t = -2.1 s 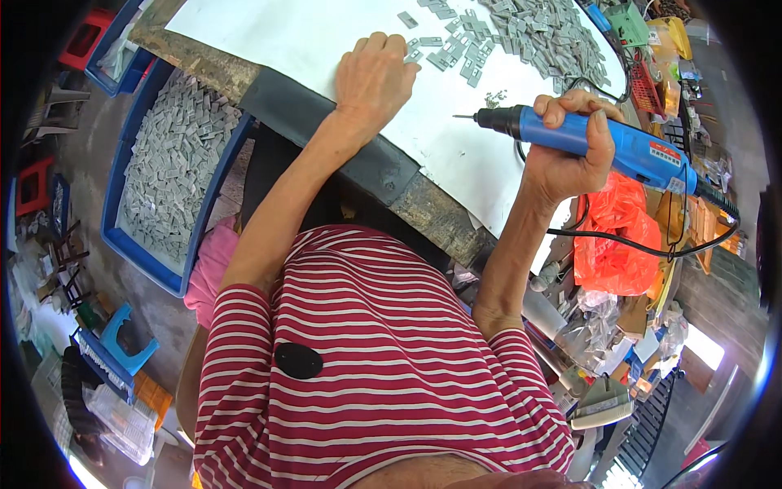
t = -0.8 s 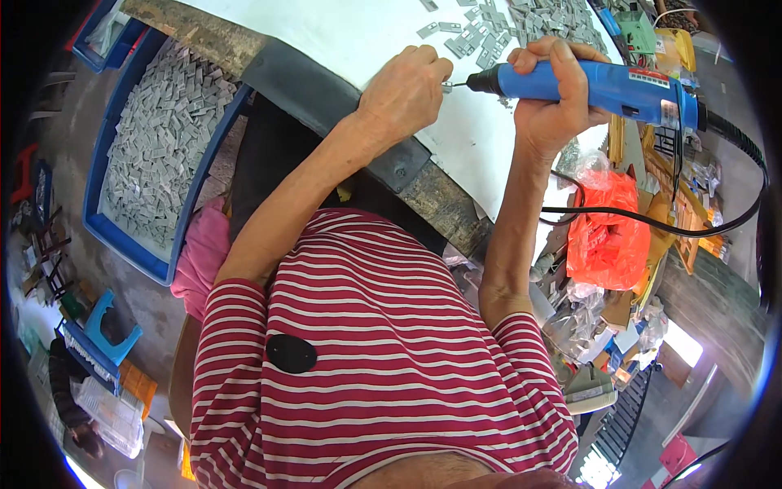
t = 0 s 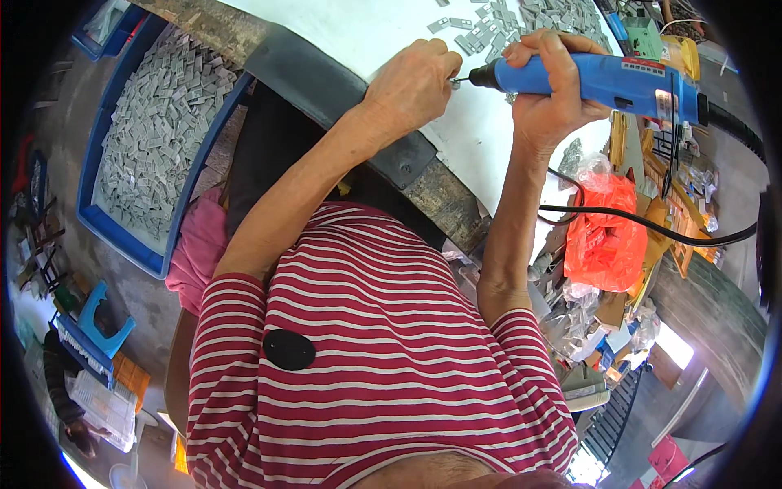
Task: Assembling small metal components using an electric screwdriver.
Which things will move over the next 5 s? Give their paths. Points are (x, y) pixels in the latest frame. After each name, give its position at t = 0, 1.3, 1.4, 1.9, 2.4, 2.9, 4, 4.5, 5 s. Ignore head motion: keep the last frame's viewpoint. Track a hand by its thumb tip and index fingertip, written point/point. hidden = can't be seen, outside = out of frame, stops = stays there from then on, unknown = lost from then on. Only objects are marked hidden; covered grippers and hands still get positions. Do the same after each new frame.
blue electric screwdriver: (591, 81) (582, 68) (585, 70) (583, 87) (610, 91) (638, 147) (616, 128) (601, 115) (601, 121)
left hand: (444, 81)/(448, 72) (447, 82)/(449, 77) (448, 82)/(450, 77) (448, 83)/(451, 77) (444, 86)/(441, 79) (443, 89)/(448, 75) (142, 80)/(134, 71) (457, 103)/(465, 79) (466, 99)/(465, 89)
right hand: (551, 39)/(560, 37) (515, 39)/(522, 28) (518, 42)/(525, 29) (499, 65)/(538, 44) (539, 52)/(569, 35) (623, 109)/(628, 111) (625, 107)/(624, 102) (623, 99)/(619, 90) (623, 106)/(620, 95)

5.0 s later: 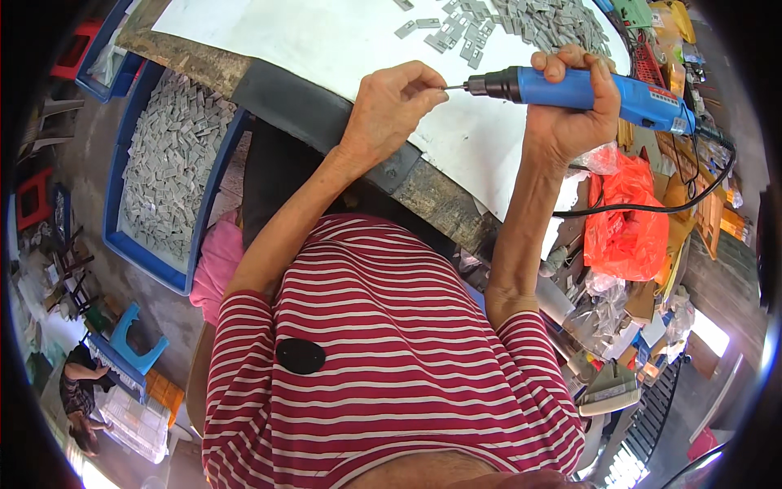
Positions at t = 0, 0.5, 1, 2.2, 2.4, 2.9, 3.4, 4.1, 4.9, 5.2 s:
blue electric screwdriver: (582, 92) (592, 103) (589, 105) (585, 105) (583, 105) (586, 109) (588, 109) (585, 110) (597, 116) (604, 120)
left hand: (443, 96)/(441, 87) (450, 102)/(451, 92) (452, 108)/(447, 99) (448, 106)/(445, 96) (448, 106)/(444, 96) (448, 107)/(445, 95) (449, 107)/(446, 95) (448, 110)/(446, 98) (451, 105)/(453, 86) (437, 46)/(443, 37)
right hand: (600, 69)/(596, 59) (620, 89)/(615, 72) (609, 84)/(600, 68) (592, 78)/(592, 69) (588, 78)/(586, 68) (589, 83)/(586, 66) (590, 82)/(587, 66) (582, 94)/(582, 63) (596, 97)/(597, 70) (605, 101)/(602, 80)

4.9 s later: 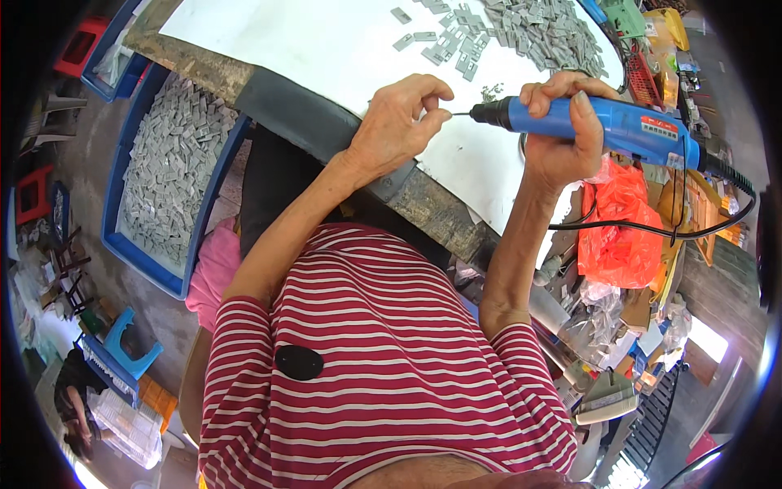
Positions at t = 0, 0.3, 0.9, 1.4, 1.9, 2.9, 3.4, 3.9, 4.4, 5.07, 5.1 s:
blue electric screwdriver: (586, 122) (593, 126) (593, 122) (592, 121) (571, 85) (549, 70) (542, 70) (537, 66) (527, 58) (564, 94) (572, 91)
small gray metal plate: (431, 56) (441, 53) (438, 77) (436, 97) stops
left hand: (445, 115)/(447, 97) (434, 58)/(439, 49) (431, 68)/(441, 60) (428, 93)/(432, 89) (427, 102)/(426, 95) (432, 102)/(430, 94) (430, 101)/(431, 93) (430, 102)/(430, 92) (427, 101)/(427, 99) (430, 103)/(428, 92) (429, 103)/(427, 92)
right hand: (584, 104)/(585, 77) (594, 107)/(591, 87) (586, 98)/(591, 86) (585, 96)/(586, 81) (538, 52)/(546, 44) (502, 42)/(514, 34) (484, 42)/(498, 37) (470, 48)/(483, 39) (457, 50)/(464, 43) (518, 74)/(521, 46) (540, 75)/(541, 46)

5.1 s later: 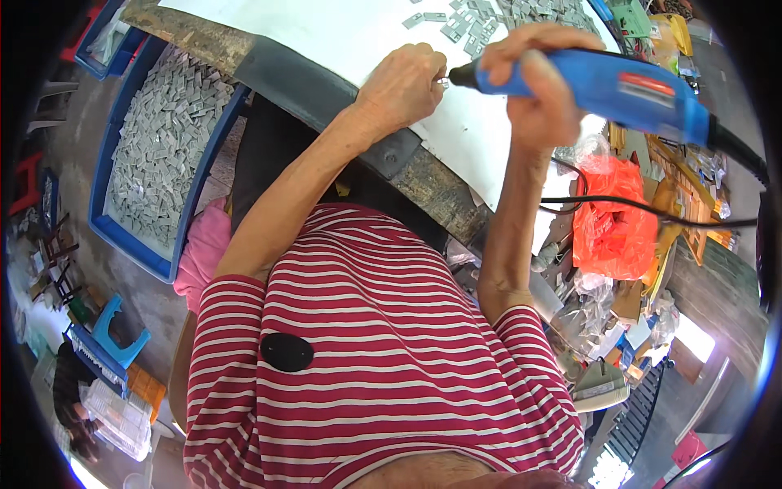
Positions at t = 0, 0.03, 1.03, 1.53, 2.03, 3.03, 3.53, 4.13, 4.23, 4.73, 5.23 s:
blue electric screwdriver: (582, 83) (590, 81) (614, 122) (611, 122) (601, 122) (594, 121) (595, 122) (596, 120) (595, 122) (598, 122) (594, 113)
small gray metal plate: (442, 83) (443, 82) (431, 83) (285, 24) hidden hidden hidden hidden hidden hidden hidden
small gray metal plate: (413, 20) (413, 20) (413, 20) (413, 20) (413, 20) (413, 20) (413, 20) (413, 20) (413, 20) (414, 19) (424, 58)
left hand: (437, 85)/(436, 74) (436, 84)/(435, 74) (432, 88)/(436, 75) (291, 27)/(285, 14) (232, 45)/(231, 28) (463, 107)/(463, 98) (461, 108)/(463, 99) (460, 107)/(464, 94) (454, 100)/(458, 86) (411, 25)/(406, 12) (413, 56)/(412, 49)
right hand: (538, 59)/(544, 33) (560, 63)/(563, 35) (598, 89)/(600, 91) (597, 90)/(598, 91) (610, 101)/(612, 95) (617, 104)/(612, 90) (610, 106)/(611, 92) (611, 105)/(612, 89) (611, 107)/(606, 86) (605, 104)/(604, 91) (597, 89)/(601, 80)

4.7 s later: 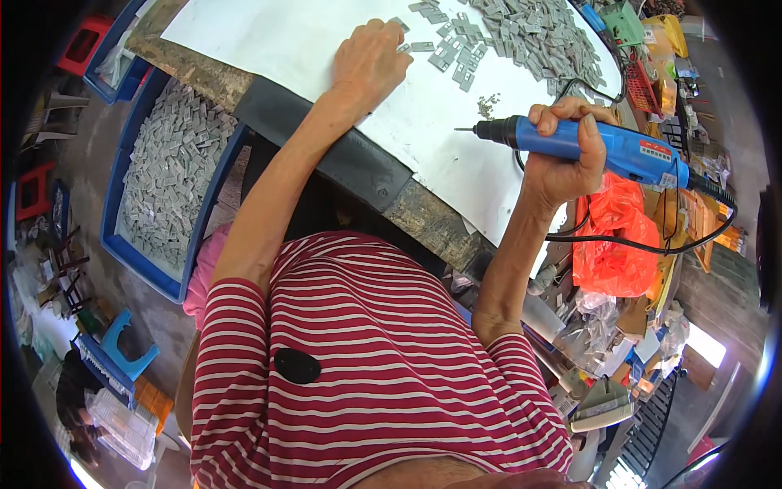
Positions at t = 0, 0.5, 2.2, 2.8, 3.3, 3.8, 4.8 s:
blue electric screwdriver: (583, 143) (579, 134) (520, 50) (513, 55) (507, 42) (512, 58) (604, 129)
small gray metal plate: (402, 49) (413, 89) (419, 96) (418, 96) (419, 96) (421, 95) (413, 101)
left hand: (400, 54)/(395, 41) (402, 87)/(402, 80) (413, 93)/(413, 87) (412, 92)/(413, 85) (412, 93)/(412, 86) (413, 94)/(411, 90) (409, 100)/(413, 89)
right hand: (589, 124)/(589, 110) (580, 109)/(585, 99) (469, 24)/(481, 21) (458, 33)/(473, 27) (440, 33)/(444, 32) (443, 45)/(457, 28) (574, 92)/(583, 90)

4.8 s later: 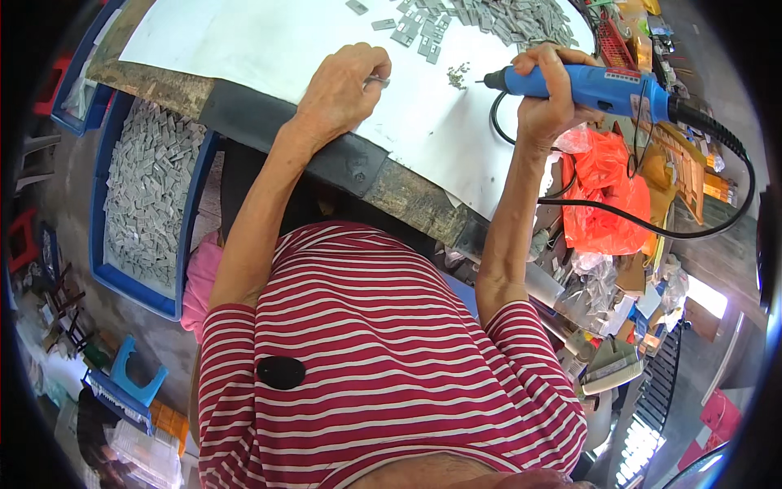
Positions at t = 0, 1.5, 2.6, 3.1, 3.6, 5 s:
blue electric screwdriver: (579, 86) (560, 95) (556, 96) (559, 99) (570, 105) (579, 104)
left hand: (374, 80)/(377, 69) (389, 97)/(388, 74) (422, 97)/(417, 88) (419, 99)/(418, 90) (405, 83)/(407, 73) (427, 24)/(438, 2)
right hand: (544, 50)/(553, 49) (572, 72)/(574, 64) (572, 74)/(564, 62) (559, 85)/(558, 60) (570, 89)/(573, 68) (579, 90)/(581, 72)

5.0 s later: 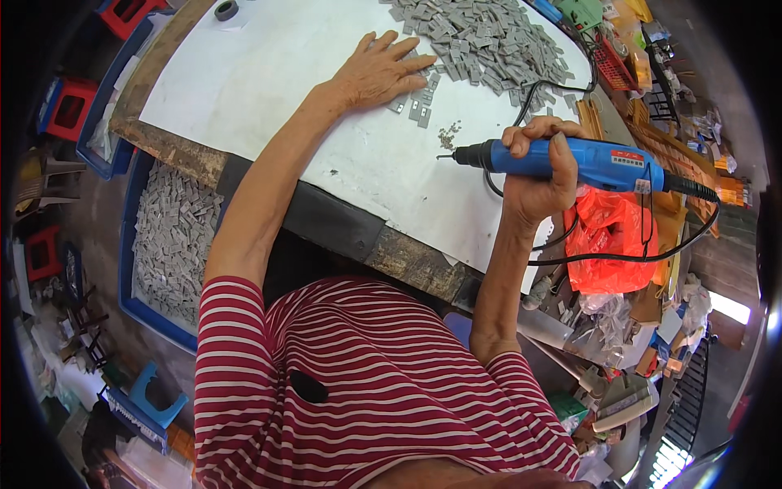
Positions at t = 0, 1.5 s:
bunch of gray metal plates: (417, 88) (401, 140)
left hand: (421, 82)/(431, 57) (445, 116)/(446, 91)

